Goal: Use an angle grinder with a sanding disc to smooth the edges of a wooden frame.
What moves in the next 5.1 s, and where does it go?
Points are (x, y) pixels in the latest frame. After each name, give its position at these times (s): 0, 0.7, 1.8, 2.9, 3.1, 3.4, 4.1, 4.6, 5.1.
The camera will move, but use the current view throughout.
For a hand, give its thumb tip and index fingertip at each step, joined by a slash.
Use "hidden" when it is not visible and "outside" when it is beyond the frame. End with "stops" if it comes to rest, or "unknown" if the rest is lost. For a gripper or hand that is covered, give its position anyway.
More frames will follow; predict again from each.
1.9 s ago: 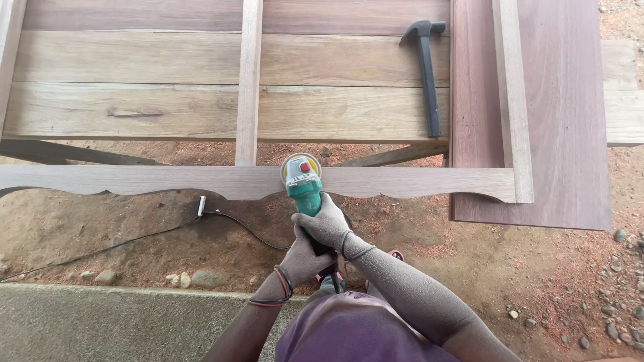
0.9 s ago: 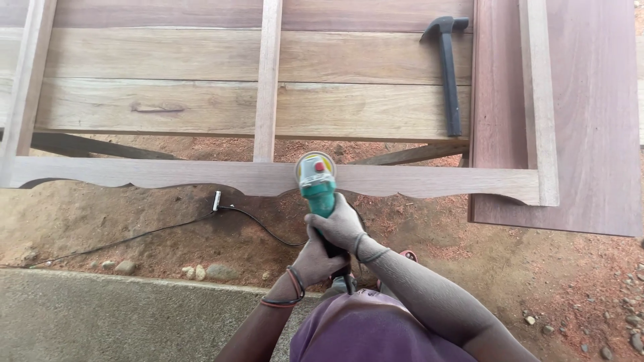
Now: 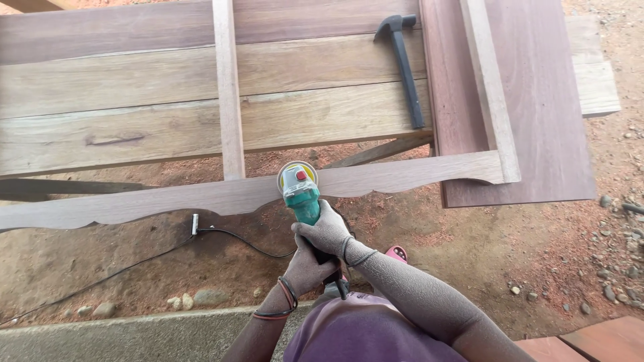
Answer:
teal angle grinder with sanding disc: (305, 206) (389, 203) (500, 197) (494, 193) (487, 193) (493, 194) (500, 200) (483, 201) (487, 204)
left hand: (337, 263)/(317, 234) (422, 264)/(403, 235) (510, 262)/(489, 225) (508, 257)/(479, 220) (502, 258)/(481, 228) (505, 256)/(474, 218) (508, 265)/(480, 224) (502, 268)/(482, 229) (505, 270)/(489, 232)
right hand: (294, 228)/(313, 208) (381, 223)/(392, 208) (491, 208)/(497, 202) (486, 206)/(493, 198) (484, 207)/(491, 196) (490, 206)/(497, 198) (495, 212)/(501, 205) (476, 217)/(484, 204) (476, 219)/(486, 207)

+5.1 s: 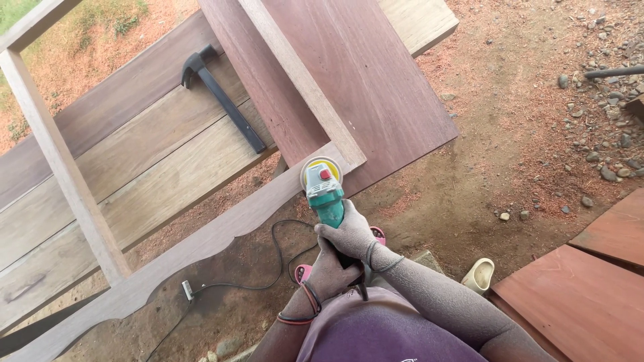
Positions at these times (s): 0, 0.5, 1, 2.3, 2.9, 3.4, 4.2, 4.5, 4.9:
teal angle grinder with sanding disc: (329, 206) (326, 206) (326, 203) (336, 188) (332, 189) (337, 192) (347, 194) (334, 199) (320, 203)
left hand: (364, 264)/(346, 229) (359, 266)/(347, 232) (360, 261)/(348, 231) (365, 246)/(335, 215) (361, 246)/(334, 218) (368, 251)/(342, 221) (372, 256)/(346, 222) (363, 258)/(342, 226) (354, 258)/(335, 229)
right hand: (318, 228)/(337, 205) (315, 228)/(334, 204) (315, 224)/(334, 203) (325, 209)/(343, 193) (321, 211)/(340, 194) (326, 213)/(342, 196) (335, 214)/(351, 198) (322, 219)/(339, 202) (311, 224)/(328, 203)

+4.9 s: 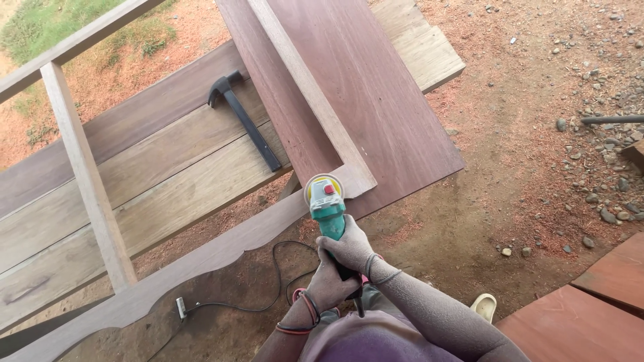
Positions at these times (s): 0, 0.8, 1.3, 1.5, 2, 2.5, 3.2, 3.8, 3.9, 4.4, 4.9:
teal angle grinder with sanding disc: (330, 220) (336, 214) (331, 217) (355, 214) (304, 242) (236, 276) (311, 241) (392, 209) (397, 209) (316, 233) (245, 273)
left hand: (361, 277)/(343, 247) (362, 272)/(333, 239) (360, 275)/(338, 244) (376, 276)/(352, 241) (337, 300)/(323, 270) (279, 322)/(251, 298) (351, 298)/(328, 268) (424, 274)/(385, 238) (428, 274)/(404, 237) (357, 289)/(329, 263) (292, 312)/(263, 294)
right hand: (320, 240)/(337, 222) (324, 233)/(341, 218) (320, 237)/(337, 219) (343, 233)/(359, 219) (292, 265)/(308, 245) (228, 305)/(247, 273) (302, 265)/(317, 244) (382, 230)/(391, 216) (387, 228)/(396, 215) (310, 258)/(322, 236) (241, 301)/(255, 272)

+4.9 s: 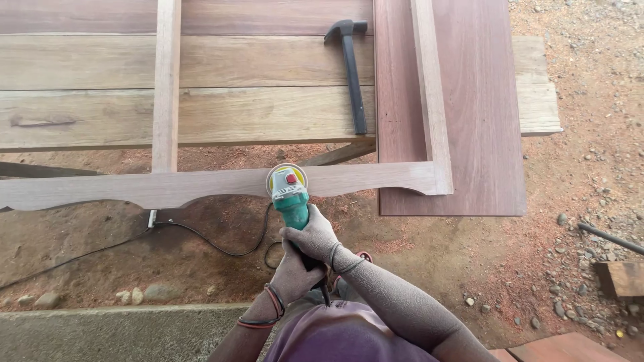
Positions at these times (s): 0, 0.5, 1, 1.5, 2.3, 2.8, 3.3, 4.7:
teal angle grinder with sanding disc: (294, 208) (356, 207) (420, 207) (449, 211) (297, 204) (352, 199) (413, 201) (386, 200)
left hand: (325, 266)/(296, 236) (380, 270)/(356, 236) (431, 273)/(405, 237) (451, 277)/(426, 228) (330, 263)/(297, 234) (376, 262)/(343, 226) (424, 267)/(405, 230) (398, 264)/(366, 219)
right hand: (283, 232)/(300, 213) (344, 226)/(357, 213) (407, 222)/(416, 213) (435, 222)/(441, 215) (287, 228)/(303, 209) (341, 218)/(354, 206) (400, 216)/(411, 207) (373, 216)/(383, 206)

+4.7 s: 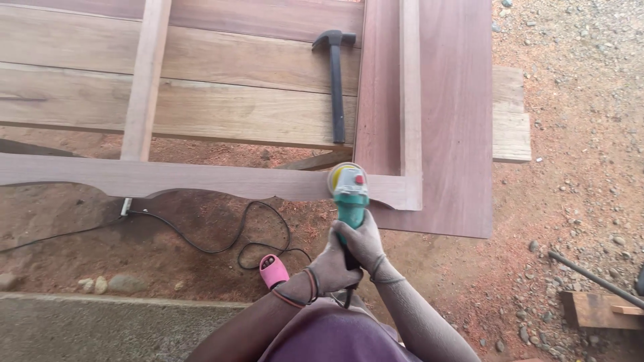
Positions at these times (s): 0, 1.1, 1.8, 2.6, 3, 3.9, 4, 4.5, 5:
teal angle grinder with sanding disc: (351, 208) (340, 208) (419, 219) (441, 228) (363, 215) (354, 230) (369, 232) (422, 242) (447, 245)
left hand: (357, 272)/(330, 225) (357, 271)/(337, 238) (423, 284)/(397, 234) (436, 294)/(414, 233) (371, 280)/(345, 235) (372, 296)/(344, 252) (384, 300)/(352, 253) (429, 310)/(404, 260) (452, 315)/(421, 261)
right hand: (336, 223)/(348, 214) (326, 225)/(341, 214) (404, 232)/(413, 225) (427, 235)/(432, 231) (348, 231)/(359, 220) (342, 249)/(355, 236) (356, 250)/(370, 237) (410, 257)/(418, 248) (434, 258)/(438, 250)

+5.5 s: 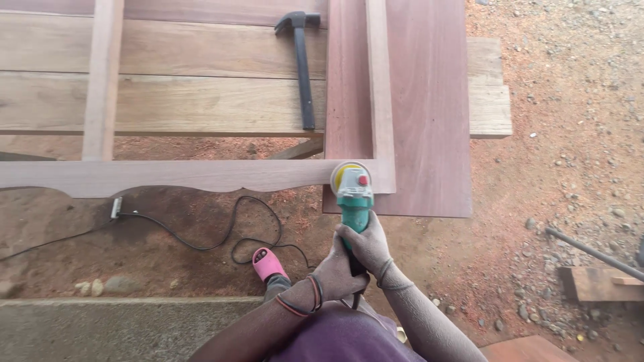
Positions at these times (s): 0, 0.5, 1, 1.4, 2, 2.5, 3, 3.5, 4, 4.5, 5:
teal angle grinder with sanding disc: (355, 210) (258, 203) (320, 201) (379, 206) (406, 209) (293, 197) (305, 195) (371, 196) (403, 204) (316, 194) (226, 195)
left hand: (364, 277)/(339, 232) (289, 263)/(264, 232) (340, 264)/(312, 226) (390, 272)/(364, 230) (406, 276)/(381, 225) (322, 258)/(300, 228) (331, 254)/(302, 222) (384, 261)/(359, 223) (403, 269)/(382, 220) (335, 256)/(314, 223) (259, 251)/(230, 223)
right hand: (341, 227)/(354, 216) (245, 227)/(267, 210) (306, 219)/(322, 208) (365, 222)/(378, 213) (391, 222)/(400, 216) (282, 219)/(300, 200) (293, 215)/(310, 201) (358, 212)/(370, 202) (389, 216)/(397, 211) (302, 211)/(318, 199) (214, 219)/(239, 198)

